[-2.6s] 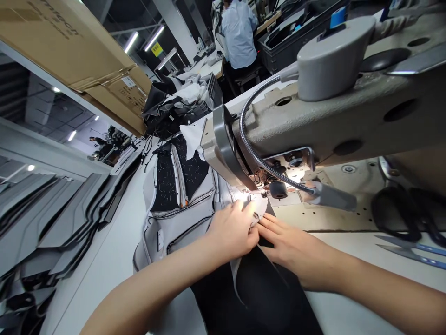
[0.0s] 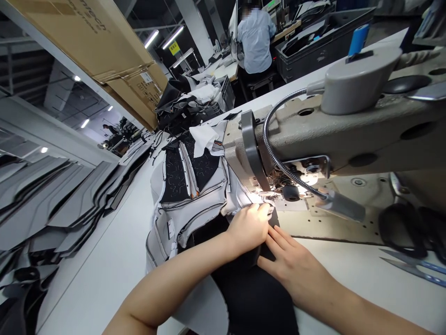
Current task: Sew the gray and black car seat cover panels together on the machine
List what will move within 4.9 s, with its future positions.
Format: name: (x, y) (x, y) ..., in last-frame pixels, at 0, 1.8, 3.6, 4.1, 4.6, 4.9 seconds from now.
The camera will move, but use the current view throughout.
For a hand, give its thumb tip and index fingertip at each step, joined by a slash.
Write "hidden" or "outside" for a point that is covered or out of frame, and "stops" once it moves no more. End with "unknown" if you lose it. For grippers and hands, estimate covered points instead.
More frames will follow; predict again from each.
blue-handled thread snips: (418, 267) (418, 267) hidden (294, 211) (285, 209) (281, 209)

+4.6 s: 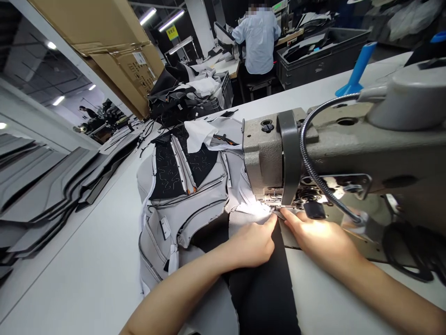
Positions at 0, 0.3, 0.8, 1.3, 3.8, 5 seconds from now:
gray and black car seat cover: (203, 212) (202, 215) (205, 219) (204, 214) (220, 213) (211, 203)
blue-handled thread snips: (283, 217) (278, 215) (304, 230) (339, 243) stops

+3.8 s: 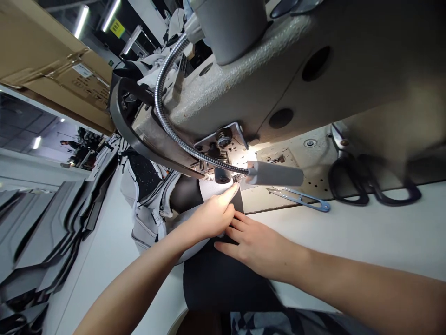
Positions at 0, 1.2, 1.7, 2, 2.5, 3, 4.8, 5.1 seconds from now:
gray and black car seat cover: (178, 207) (178, 198) (182, 198) (179, 195) (177, 226) hidden hidden (169, 205)
left hand: (228, 206)/(238, 186) (272, 224)/(260, 195) (272, 219)/(274, 192) (272, 219)/(276, 191) (241, 206)/(238, 207) unknown

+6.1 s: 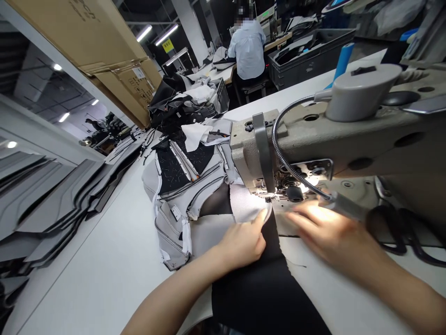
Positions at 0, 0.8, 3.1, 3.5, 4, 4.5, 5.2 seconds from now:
gray and black car seat cover: (206, 205) (209, 197) (201, 188) (205, 188) (206, 188) (203, 183) (204, 190)
left hand: (259, 235)/(265, 211) (257, 225)/(268, 216) (276, 238)/(274, 253) (253, 205)/(255, 199) (245, 199)/(249, 194) (257, 203)/(266, 202) (266, 209)/(267, 208)

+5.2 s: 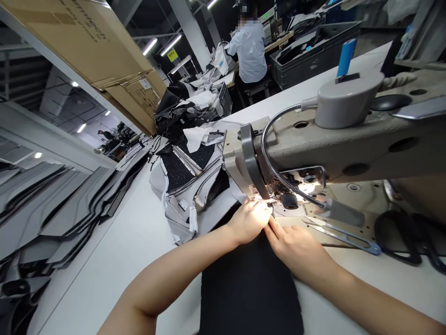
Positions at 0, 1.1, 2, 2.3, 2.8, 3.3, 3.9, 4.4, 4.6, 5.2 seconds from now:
gray and black car seat cover: (206, 195) (202, 189) (175, 239) (160, 266) (170, 241) (175, 231) (179, 225) (180, 235) (180, 234) (178, 238)
left hand: (268, 214)/(269, 213) (215, 214)/(203, 188) unknown
right hand: (281, 237)/(267, 223) (247, 242)/(228, 229) unknown

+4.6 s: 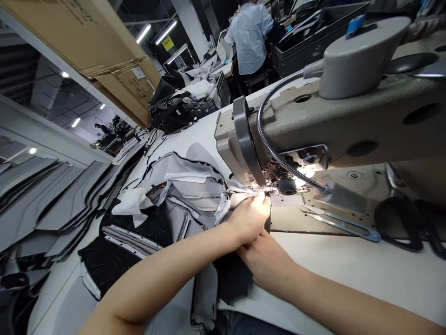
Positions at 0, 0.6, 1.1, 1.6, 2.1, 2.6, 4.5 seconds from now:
gray and black car seat cover: (174, 225) (171, 230) (164, 251) (172, 240) (175, 247) (175, 233) (180, 229)
left hand: (260, 208)/(268, 206) (202, 221)/(205, 190) (203, 209)/(221, 197) (239, 262)/(247, 251) (251, 275)/(258, 268) (246, 261)/(263, 236) (233, 229)/(254, 206)
right hand: (247, 260)/(232, 245) (250, 257)/(228, 239) (244, 256)/(221, 245) unknown

